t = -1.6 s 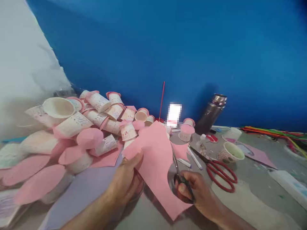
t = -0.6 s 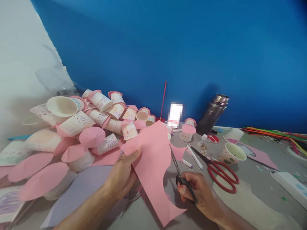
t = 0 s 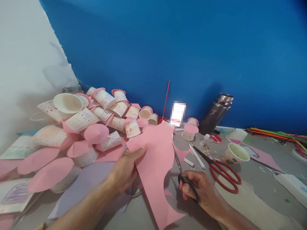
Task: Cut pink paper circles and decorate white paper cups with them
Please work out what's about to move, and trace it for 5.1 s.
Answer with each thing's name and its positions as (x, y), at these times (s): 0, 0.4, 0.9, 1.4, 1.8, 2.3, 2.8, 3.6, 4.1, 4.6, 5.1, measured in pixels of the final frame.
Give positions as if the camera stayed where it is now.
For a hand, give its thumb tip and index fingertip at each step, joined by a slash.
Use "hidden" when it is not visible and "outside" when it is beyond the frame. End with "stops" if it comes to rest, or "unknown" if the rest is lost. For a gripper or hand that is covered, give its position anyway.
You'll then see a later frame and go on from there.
black-handled scissors: (182, 176) (182, 176) (182, 176) (182, 177) (182, 178) (181, 180) (182, 181) (182, 183) stops
pink paper sheet: (154, 164) (153, 164) (152, 167) (150, 168) (150, 169) (148, 170) (147, 171) (146, 175) stops
left hand: (149, 145)/(149, 140) (149, 144)/(148, 139) (150, 146)/(151, 140) (149, 146)/(150, 140) (149, 148)/(151, 141) (147, 147)/(151, 140) (147, 148)/(152, 145) (149, 152)/(154, 149) stops
right hand: (179, 185)/(183, 193) (180, 186)/(184, 195) (181, 188)/(182, 195) (180, 190)/(184, 198) (180, 191)/(182, 198) (177, 194)/(185, 199) (178, 195)/(186, 201) (176, 201)/(186, 202) (177, 201)/(191, 204) (176, 203)/(186, 205) (178, 201)/(188, 205)

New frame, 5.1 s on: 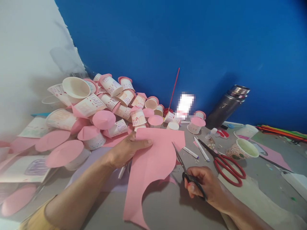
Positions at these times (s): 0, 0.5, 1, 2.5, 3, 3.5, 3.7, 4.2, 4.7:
black-handled scissors: (186, 173) (186, 173) (185, 175) (184, 181) (184, 185) (183, 186) (183, 188) (185, 180) (193, 177)
pink paper sheet: (152, 162) (151, 162) (148, 164) (144, 168) (143, 172) (142, 175) (141, 177) (150, 161) (162, 143)
left hand: (156, 141)/(160, 138) (156, 141)/(160, 139) (154, 142)/(158, 138) (155, 150)/(151, 149) unknown
right hand: (182, 186)/(191, 191) (183, 187)/(190, 191) (181, 189)/(193, 195) (180, 202)/(194, 198) (180, 205)/(194, 202) (180, 210)/(196, 203) (179, 211)/(195, 204) (181, 198)/(194, 199) (200, 192)/(195, 195)

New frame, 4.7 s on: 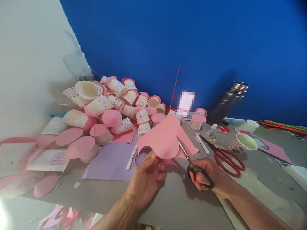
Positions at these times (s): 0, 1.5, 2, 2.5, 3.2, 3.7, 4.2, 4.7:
black-handled scissors: (192, 165) (186, 168) (186, 168) (187, 168) (187, 169) (187, 170) stops
pink paper sheet: (164, 137) (154, 144) (154, 145) (153, 145) (152, 145) (149, 146) (148, 147) (149, 149)
left hand: (158, 156)/(157, 159) (162, 149)/(165, 152) (162, 148)/(164, 151) (159, 147)/(164, 151) (159, 147)/(163, 153) (166, 155)/(167, 162) (165, 155)/(165, 163) (163, 158)/(166, 165)
right hand: (197, 176)/(195, 182) (188, 179)/(189, 185) (187, 178)/(189, 185) (187, 179)/(193, 186) (187, 181)/(194, 187) (186, 183)/(193, 188) (187, 182)/(194, 188) (185, 188)/(193, 190)

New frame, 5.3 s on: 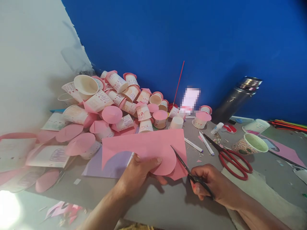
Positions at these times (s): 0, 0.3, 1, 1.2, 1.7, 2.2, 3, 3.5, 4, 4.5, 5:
black-handled scissors: (190, 174) (190, 175) (190, 176) (190, 176) (190, 176) (190, 176) (190, 177) (189, 178) (189, 178) (189, 179) (190, 182)
pink paper sheet: (149, 148) (149, 148) (153, 149) (154, 148) (154, 148) (155, 148) (156, 147) stops
left hand: (163, 160)/(167, 164) (162, 159)/(167, 166) (165, 162)/(166, 173) (165, 162)/(165, 171) (165, 164)/(167, 167) (164, 165)/(165, 166) (162, 168)/(166, 173) (160, 167)/(164, 168) (160, 169)/(168, 169) (160, 173)/(170, 175) (159, 174)/(168, 178)
right hand: (188, 190)/(198, 192) (187, 192)/(198, 193) (188, 191)/(196, 194) (186, 193)/(198, 195) (188, 191)/(198, 194) (188, 191)/(198, 194) (186, 196)/(199, 196) (186, 197)/(200, 196) (186, 195)/(200, 196) (187, 196)/(199, 198) (188, 196)/(200, 199)

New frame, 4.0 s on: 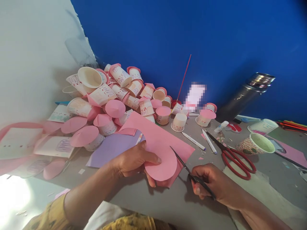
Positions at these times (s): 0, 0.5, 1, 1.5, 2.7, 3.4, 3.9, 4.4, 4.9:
pink paper sheet: (158, 141) (158, 141) (157, 141) (157, 141) (161, 141) (166, 139) (167, 141) stops
left hand: (162, 164)/(170, 164) (162, 168)/(171, 170) (160, 168)/(170, 173) (162, 168)/(169, 176) (160, 170)/(167, 176) (169, 149)/(168, 152) (170, 151)/(166, 157) stops
right hand: (187, 191)/(200, 192) (188, 191)/(199, 194) (189, 192)/(200, 195) (187, 192)/(201, 195) (187, 193)/(199, 195) (185, 183)/(196, 187) (185, 185)/(197, 189) stops

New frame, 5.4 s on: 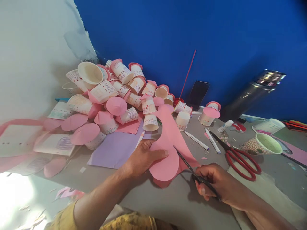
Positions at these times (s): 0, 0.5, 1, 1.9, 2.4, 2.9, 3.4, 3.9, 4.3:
black-handled scissors: (195, 174) (195, 175) (196, 176) (195, 179) (195, 180) (195, 182) (195, 183) (195, 184) (195, 187)
pink paper sheet: (171, 141) (172, 142) (173, 142) (174, 146) (175, 150) (176, 151) (179, 152) (179, 156) (183, 158)
left hand: (171, 153)/(169, 155) (172, 155)/(169, 156) (172, 157)/(170, 157) (171, 163)/(169, 161) (170, 168)/(167, 168) (170, 170)/(169, 169) (170, 173)/(165, 174) (170, 177)/(163, 176) (170, 182)/(161, 179)
right hand: (191, 190)/(204, 193) (195, 191)/(203, 194) (196, 193)/(205, 197) (194, 198)/(204, 200) (197, 201)/(206, 202) (194, 202)/(206, 203) (195, 205)/(207, 205) (195, 205)/(209, 206) (193, 209)/(211, 208)

